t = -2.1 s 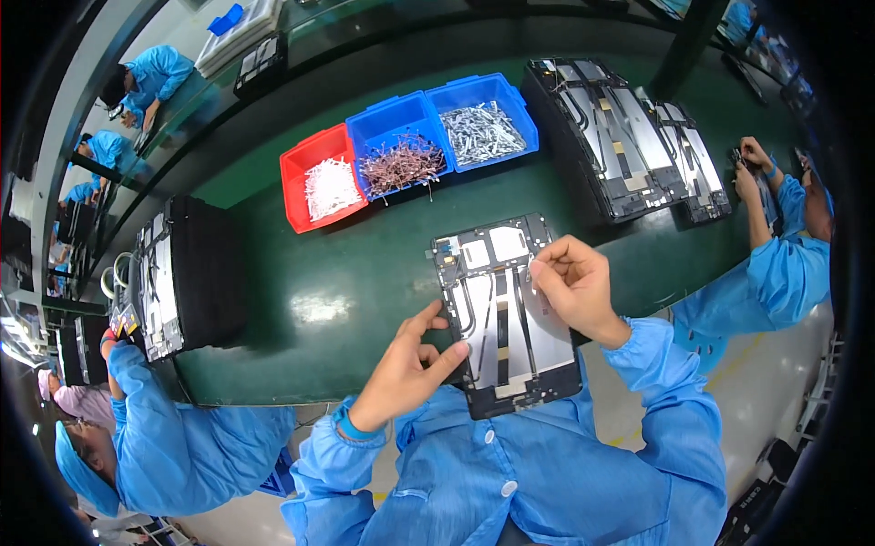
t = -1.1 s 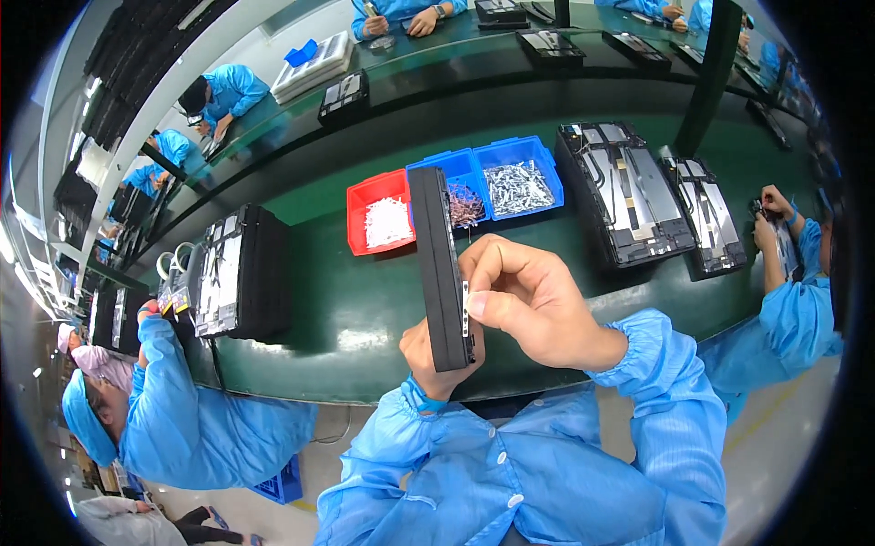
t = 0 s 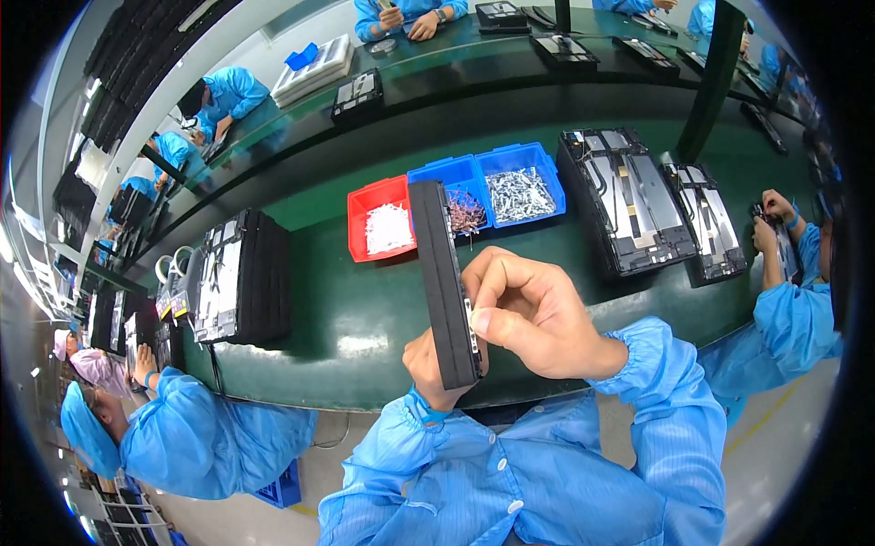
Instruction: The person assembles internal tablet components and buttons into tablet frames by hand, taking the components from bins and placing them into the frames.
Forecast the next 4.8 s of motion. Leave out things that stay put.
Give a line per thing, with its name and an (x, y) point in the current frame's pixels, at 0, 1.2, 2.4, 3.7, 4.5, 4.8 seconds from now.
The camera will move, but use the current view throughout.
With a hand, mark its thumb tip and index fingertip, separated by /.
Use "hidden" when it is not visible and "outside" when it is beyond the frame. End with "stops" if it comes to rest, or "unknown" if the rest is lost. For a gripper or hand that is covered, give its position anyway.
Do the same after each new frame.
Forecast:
black tablet frame with silver backing: (446, 284) (455, 288) (575, 245) (621, 200) stops
black tablet frame with silver backing: (708, 220) (708, 220) (708, 220) (741, 221) (538, 346) (526, 354)
left hand: (477, 327)/(468, 322) (476, 328)/(468, 319) (543, 249)/(535, 228) (462, 253)/(459, 240) (478, 209)/(475, 205) (449, 200)/(443, 199)
right hand: (475, 325)/(484, 322) (486, 315)/(483, 311) (656, 271)/(648, 234) (761, 225)/(760, 227) (579, 350)/(581, 323) (571, 366)/(584, 336)

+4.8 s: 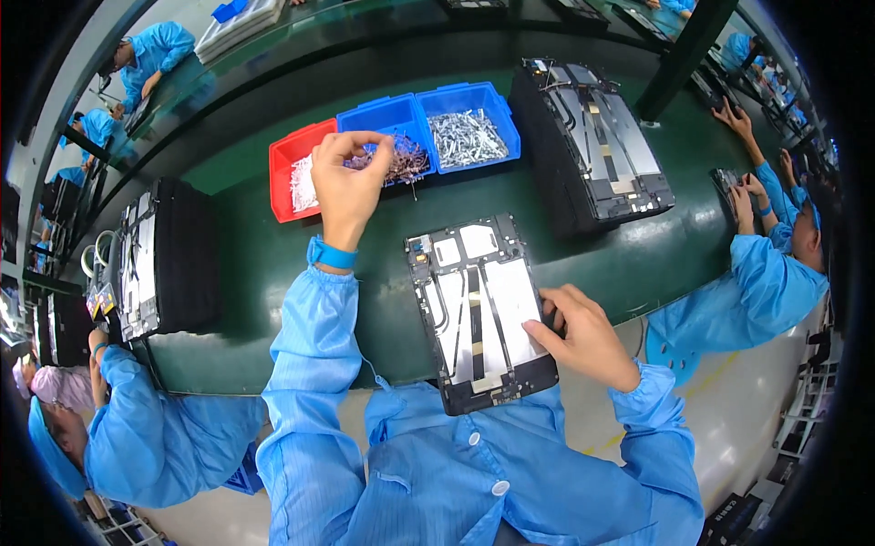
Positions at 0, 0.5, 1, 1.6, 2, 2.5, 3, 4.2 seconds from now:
tiny pink button: (387, 139) (423, 295) (441, 304) (429, 304) (430, 294) (425, 294) (423, 296) hidden
left hand: (389, 144)/(382, 142) (423, 301)/(420, 293) (435, 313)/(432, 300) (411, 317)/(415, 302) (412, 301)/(409, 295) stops
right hand: (533, 326)/(545, 293) (501, 259)/(524, 221) (474, 310)/(478, 268) (449, 309)/(447, 302) (442, 305)/(448, 298) (444, 305)/(445, 299) (441, 306)/(444, 299) (447, 301)/(450, 298)

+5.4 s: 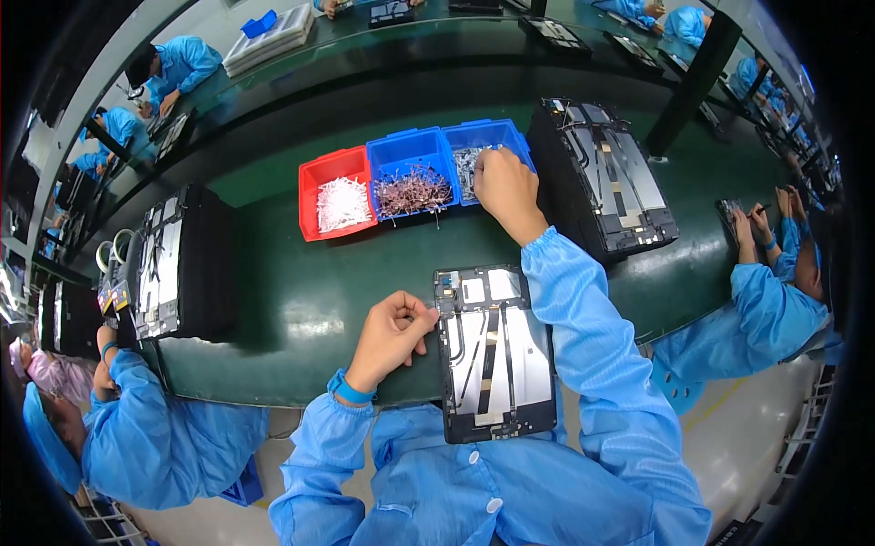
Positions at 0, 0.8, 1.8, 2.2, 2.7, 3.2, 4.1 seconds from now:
black tablet frame with silver backing: (495, 352) (495, 352) (495, 352) (492, 349) (441, 327) (391, 264) (388, 268)
small silver button strip: hidden (439, 288) (479, 286) (523, 313) (534, 282) (429, 318) (429, 322)
left hand: (435, 313)/(425, 316) (435, 298)/(434, 298) (317, 206)/(317, 207) (443, 367)/(423, 333) (437, 338)/(439, 330) (426, 310)/(418, 310) (425, 311)/(415, 309)
right hand: (483, 172)/(486, 168) (447, 292)/(448, 292) (482, 291)/(485, 290) (525, 313)/(529, 313) (540, 281)/(537, 281) (434, 313)/(436, 307) (437, 321)/(446, 318)

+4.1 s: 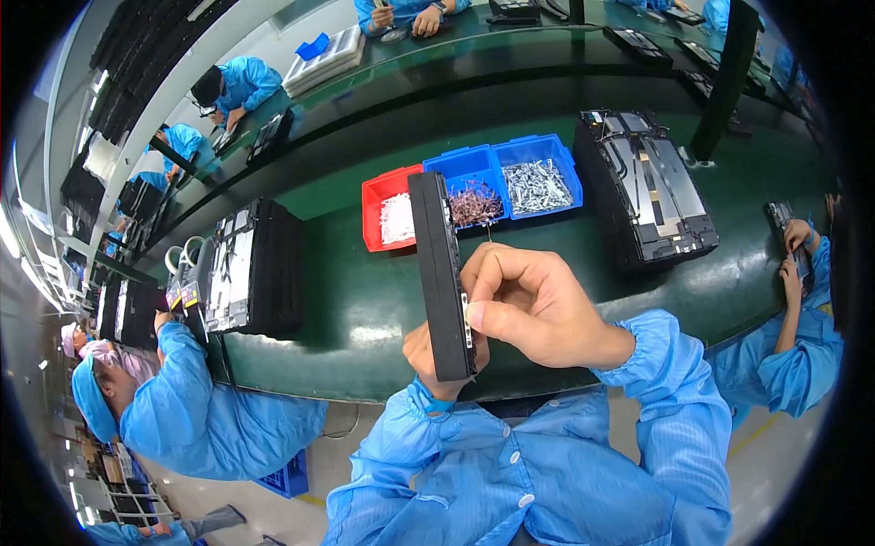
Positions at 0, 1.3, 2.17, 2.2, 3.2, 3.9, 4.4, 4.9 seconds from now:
black tablet frame with silver backing: (443, 276) (470, 275) (470, 274) (471, 273) (660, 175) (656, 172) (709, 249) (206, 284)
stack of black tablet frames: (636, 192) (636, 192) (636, 192) (636, 192) (636, 192) (643, 193) (655, 272) (264, 284)
small silver button strip: (466, 319) (493, 313) (494, 318) (493, 315) hidden hidden hidden hidden
left hand: (476, 316)/(467, 314) (486, 322)/(474, 290) (484, 318)/(462, 276) (484, 319)/(463, 276) (644, 223)/(621, 195) (633, 192)/(596, 196) (644, 304)/(600, 251) (176, 323)/(193, 279)
right hand: (472, 319)/(482, 317) (497, 339)/(494, 288) (493, 320)/(484, 269) (494, 327)/(485, 270) (717, 179)/(700, 178) (721, 177)/(689, 190) (753, 338)/(735, 316) (321, 249)/(331, 219)

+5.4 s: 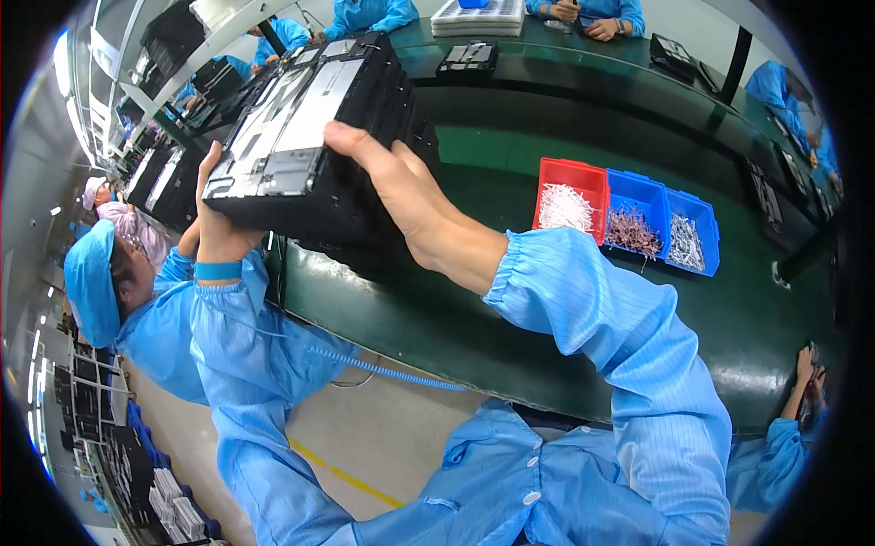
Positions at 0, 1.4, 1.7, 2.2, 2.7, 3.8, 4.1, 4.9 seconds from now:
black tablet frame with silver backing: (284, 120) (322, 86) (298, 94) hidden hidden hidden hidden hidden
black tablet frame with silver backing: (763, 195) (763, 195) (763, 195) (763, 195) (763, 195) (726, 292) (717, 337) (679, 379)
stack of black tablet frames: (317, 147) (332, 140) (310, 141) (300, 126) stops
stack of black tablet frames: (376, 218) (381, 203) (359, 202) (372, 177) stops
left hand: (215, 141)/(269, 131) (322, 222)/(328, 211) (303, 221)/(312, 212) (309, 216)/(297, 211) (410, 253)/(398, 238) (636, 344)/(641, 331) (684, 394)/(709, 343) (629, 438)/(652, 407)
right hand: (335, 138)/(378, 157) (415, 258)/(427, 209) (403, 251)/(408, 201) (395, 262)/(389, 224) (754, 221)/(753, 221) (747, 343)/(723, 353) (742, 409)/(734, 417) (738, 327)/(736, 334)

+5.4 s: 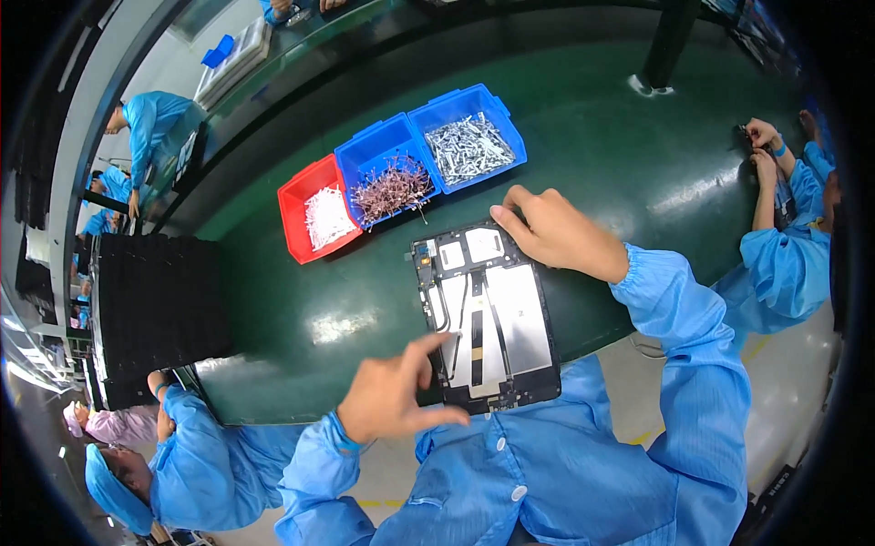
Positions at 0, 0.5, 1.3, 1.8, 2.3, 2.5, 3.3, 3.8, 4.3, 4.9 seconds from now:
tiny pink button: hidden hidden (385, 184) (429, 315) (431, 327) (429, 323) (434, 288) (425, 292) (421, 291) hidden
left hand: (458, 391)/(442, 343) (394, 177)/(393, 170) (383, 195)/(382, 191) (424, 326)/(423, 311) (426, 331)/(424, 320) (420, 331)/(418, 319) (435, 332)/(427, 306) (419, 299)/(418, 297) stops
right hand: (499, 209)/(517, 216) (514, 187)/(514, 217) (517, 189)/(513, 217) (519, 263)/(525, 228) (443, 338)/(436, 317) (441, 331)/(437, 324) (446, 297)/(448, 288) (442, 298)/(442, 292) (436, 297)/(443, 294) (445, 298)/(447, 292)

